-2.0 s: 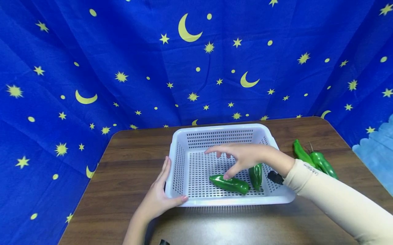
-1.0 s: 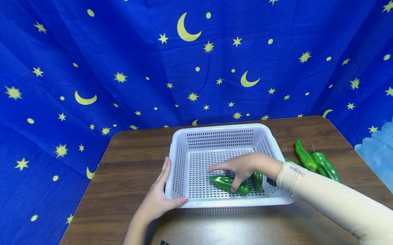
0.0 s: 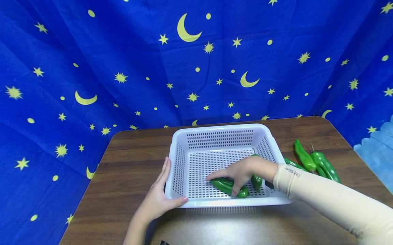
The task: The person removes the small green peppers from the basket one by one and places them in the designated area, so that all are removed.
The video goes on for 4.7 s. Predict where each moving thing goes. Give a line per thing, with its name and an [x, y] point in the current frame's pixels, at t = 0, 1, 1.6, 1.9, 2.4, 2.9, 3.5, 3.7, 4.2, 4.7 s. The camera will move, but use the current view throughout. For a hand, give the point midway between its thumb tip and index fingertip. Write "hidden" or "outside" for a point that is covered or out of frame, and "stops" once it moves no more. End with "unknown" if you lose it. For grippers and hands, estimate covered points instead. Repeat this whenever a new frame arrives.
green pepper: [230, 186] [229, 185] [225, 176] [224, 164] [237, 149] [260, 144] [289, 145] [298, 148] [304, 158] [304, 174]
right hand: [218, 189] [218, 188] [215, 175] [214, 162] [229, 146] [252, 140] [282, 139] [291, 141] [298, 150] [298, 166]

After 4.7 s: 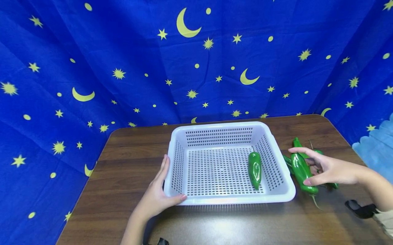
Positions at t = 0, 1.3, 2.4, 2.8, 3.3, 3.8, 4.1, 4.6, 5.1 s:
green pepper: [303, 173] [300, 195] stops
right hand: [296, 164] [289, 184] [286, 139] [269, 142] [257, 146] [254, 148] [252, 152] [250, 161] [244, 164]

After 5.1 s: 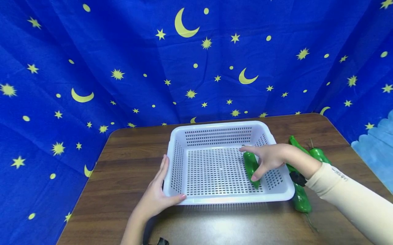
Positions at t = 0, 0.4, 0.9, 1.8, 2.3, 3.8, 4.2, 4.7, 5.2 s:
green pepper: [252, 169] [249, 170] [247, 171] [244, 172] [244, 170] [267, 150] [286, 149] [301, 157] [308, 168]
right hand: [244, 164] [237, 164] [235, 166] [236, 172] [235, 172] [259, 149] [278, 146] [292, 153] [299, 162]

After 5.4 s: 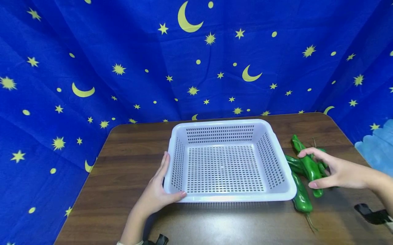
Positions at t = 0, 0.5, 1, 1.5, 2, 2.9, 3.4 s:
green pepper: [313, 174] [316, 190] [318, 198] [319, 205] stops
right hand: [304, 168] [308, 183] [308, 193] [309, 201] [308, 200] [304, 200] [304, 199]

